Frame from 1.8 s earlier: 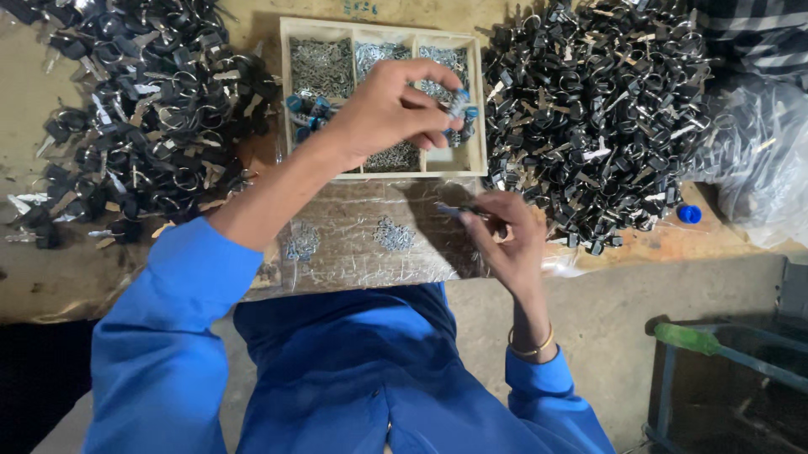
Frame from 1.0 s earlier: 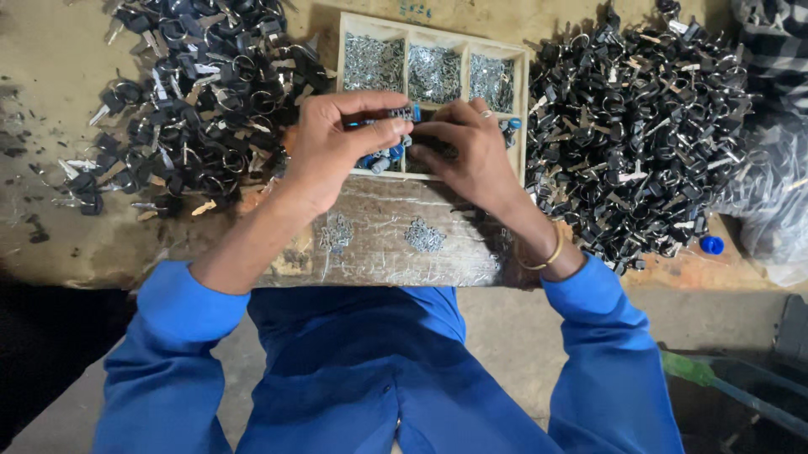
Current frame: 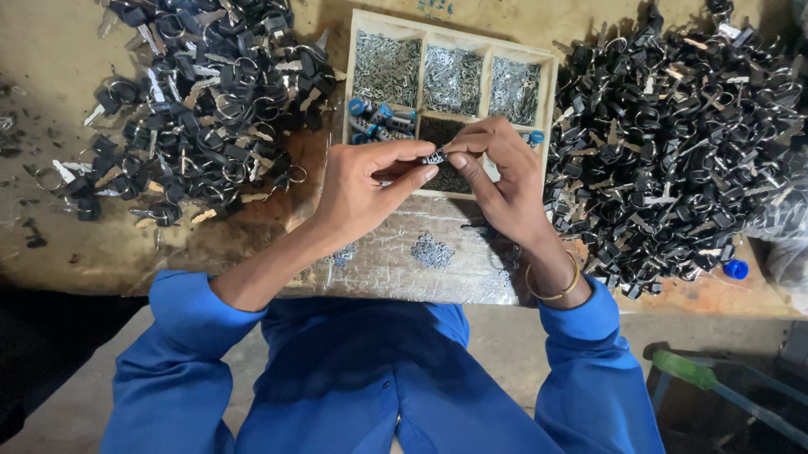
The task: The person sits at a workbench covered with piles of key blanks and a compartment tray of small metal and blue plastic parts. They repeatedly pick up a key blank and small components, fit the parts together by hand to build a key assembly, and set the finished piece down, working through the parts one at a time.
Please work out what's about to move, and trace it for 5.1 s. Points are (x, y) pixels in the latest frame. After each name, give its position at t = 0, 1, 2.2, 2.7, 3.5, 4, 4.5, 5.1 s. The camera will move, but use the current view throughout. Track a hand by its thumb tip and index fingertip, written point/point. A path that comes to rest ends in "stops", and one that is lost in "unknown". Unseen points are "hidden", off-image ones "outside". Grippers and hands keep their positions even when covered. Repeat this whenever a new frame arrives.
right hand: (453, 159)/(455, 149) (449, 164)/(452, 153) (454, 163)/(457, 153) (460, 158)/(466, 153) (451, 177)/(452, 165) (449, 182)/(444, 166) (465, 154)/(458, 138) (448, 161)/(447, 153)

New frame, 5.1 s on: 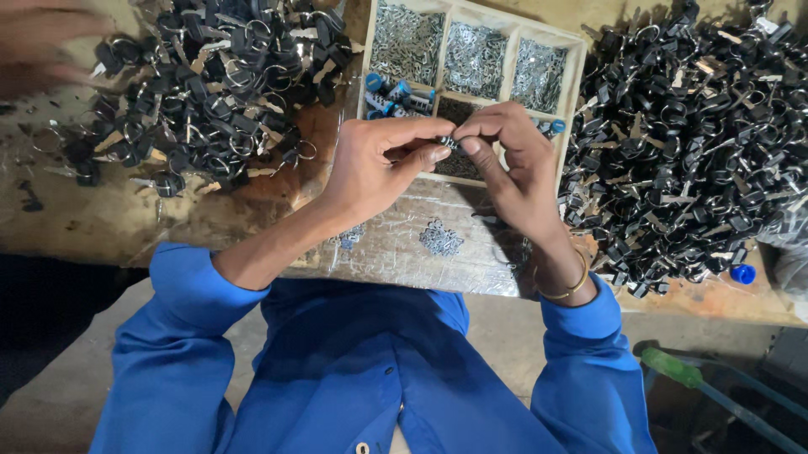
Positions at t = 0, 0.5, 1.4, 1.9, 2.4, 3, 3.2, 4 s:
left hand: (439, 151)/(448, 126) (444, 153)/(446, 134) (443, 157)/(446, 137) (444, 159)/(446, 142) stops
right hand: (465, 141)/(465, 133) (466, 144)/(462, 131) (470, 143)/(471, 135) (465, 149)/(468, 139) (464, 153)/(465, 139) (480, 129)/(489, 126) (477, 137)/(483, 132) (464, 154)/(464, 142)

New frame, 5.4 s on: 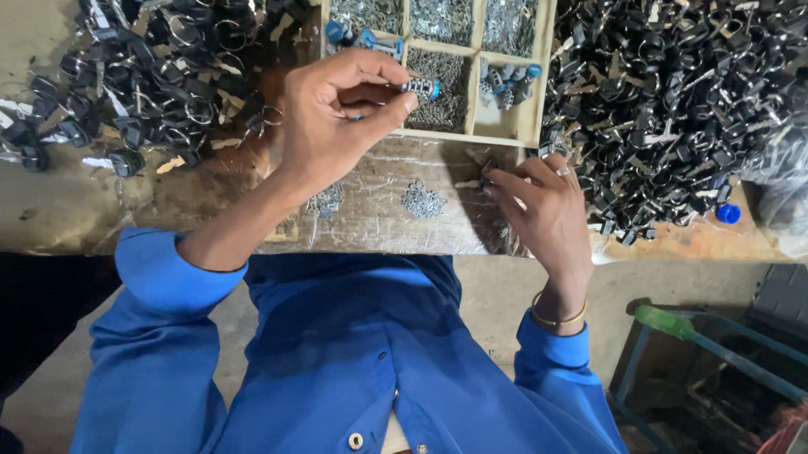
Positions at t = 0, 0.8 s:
lock cylinder with blue cap: (423, 88) (367, 254)
left hand: (409, 98)/(407, 75) (360, 266)/(353, 245)
right hand: (491, 192)/(493, 172) (421, 267)/(434, 235)

